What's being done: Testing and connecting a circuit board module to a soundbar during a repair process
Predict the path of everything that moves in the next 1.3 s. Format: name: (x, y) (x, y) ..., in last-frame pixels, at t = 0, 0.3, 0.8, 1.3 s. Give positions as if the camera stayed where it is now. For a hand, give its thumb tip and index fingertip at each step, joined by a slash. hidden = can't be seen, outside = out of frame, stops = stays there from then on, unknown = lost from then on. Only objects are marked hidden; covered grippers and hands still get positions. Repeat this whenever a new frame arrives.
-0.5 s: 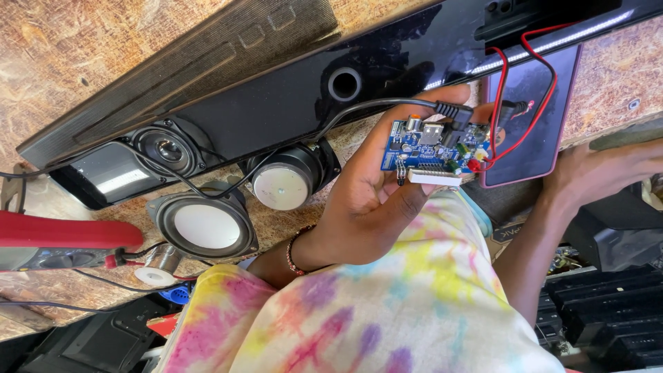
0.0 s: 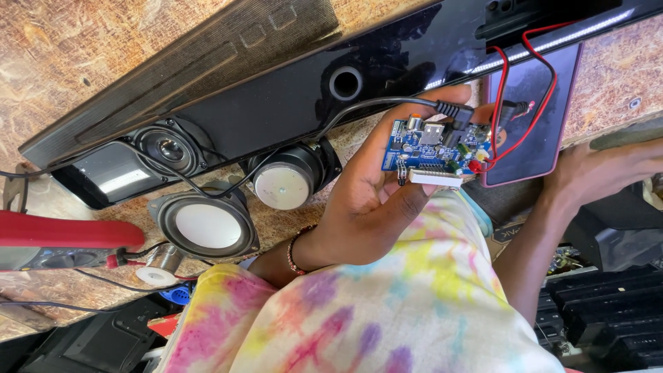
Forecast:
right hand: (598, 155)/outside (600, 157)/outside (599, 152)/outside (619, 126)/outside

